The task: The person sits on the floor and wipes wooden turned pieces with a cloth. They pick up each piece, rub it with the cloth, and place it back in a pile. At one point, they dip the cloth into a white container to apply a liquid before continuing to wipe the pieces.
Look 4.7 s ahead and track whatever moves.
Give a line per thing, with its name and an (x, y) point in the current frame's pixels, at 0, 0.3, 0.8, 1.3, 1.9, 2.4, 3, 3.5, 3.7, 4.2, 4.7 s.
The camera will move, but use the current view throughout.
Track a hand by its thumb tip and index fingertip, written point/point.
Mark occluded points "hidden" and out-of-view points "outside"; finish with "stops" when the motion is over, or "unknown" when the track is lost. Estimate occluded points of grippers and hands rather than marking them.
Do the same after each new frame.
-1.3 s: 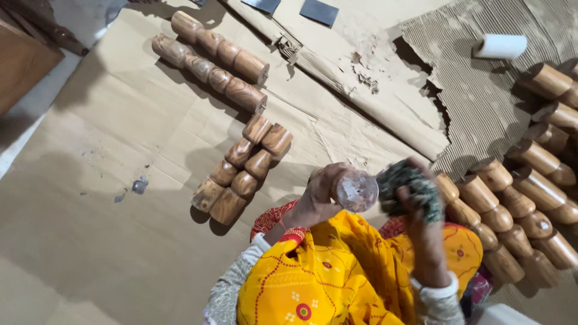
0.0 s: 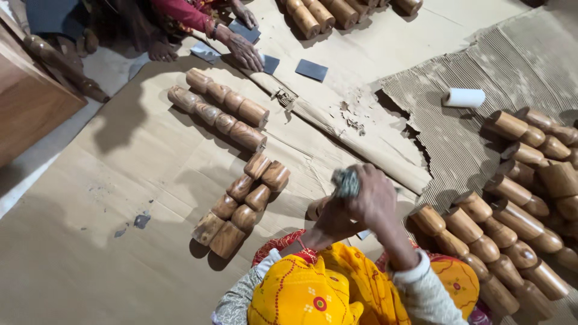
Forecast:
turned wooden leg: (332, 209) (331, 212) (321, 215) (323, 218) (343, 198) (345, 202) (336, 200) (327, 219) (310, 209) (294, 206) (289, 194)
green patterned cloth: (346, 184) (356, 211) (331, 204) (334, 207) (347, 242) (395, 202) (353, 200) (336, 197) (328, 205) (314, 204) (295, 196)
left hand: (372, 226)/(358, 185) (370, 225)/(345, 177) (360, 222)/(352, 187) (357, 217)/(341, 179) (352, 212)/(326, 170) (358, 221)/(333, 172) (362, 220)/(327, 169) (347, 232)/(330, 184) (329, 229)/(290, 177) (303, 196)/(302, 193) (286, 169)/(277, 178)
right hand: (351, 193)/(354, 169) (351, 212)/(363, 177) (316, 225)/(346, 167) (335, 207)/(350, 173) (353, 254)/(354, 222) (412, 213)/(392, 182) (345, 204)/(346, 184) (326, 201)/(317, 188) (338, 209)/(328, 192) (297, 184)/(288, 168) (286, 196)/(299, 195)

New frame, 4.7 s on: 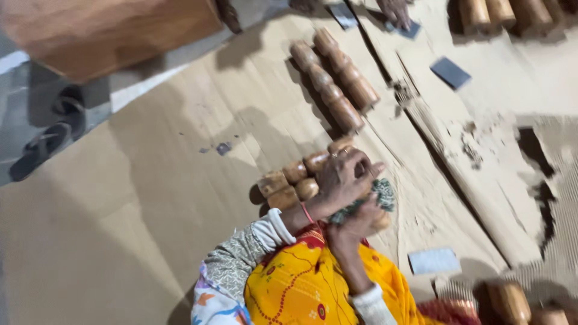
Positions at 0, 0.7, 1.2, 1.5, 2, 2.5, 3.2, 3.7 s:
turned wooden leg: (368, 194) (372, 189) (369, 186) (365, 194) (360, 189) (367, 198) (371, 201) (374, 221)
green patterned cloth: (372, 199) (373, 208) (368, 204) (370, 218) (376, 210) (386, 211) (384, 221) (399, 218)
left hand: (381, 169)/(365, 173) (392, 173)/(377, 173) (387, 168)/(376, 162) (381, 171)/(367, 166) (379, 161)/(361, 160) (383, 184)/(368, 175) (394, 179)/(384, 175) (400, 239)/(383, 220)
right hand: (365, 195)/(376, 199) (347, 193)/(378, 180) (344, 201)/(376, 182) (351, 212)/(382, 189) (356, 211)/(381, 184) (370, 221)/(373, 184) (365, 219)/(389, 195) (392, 224)/(374, 198)

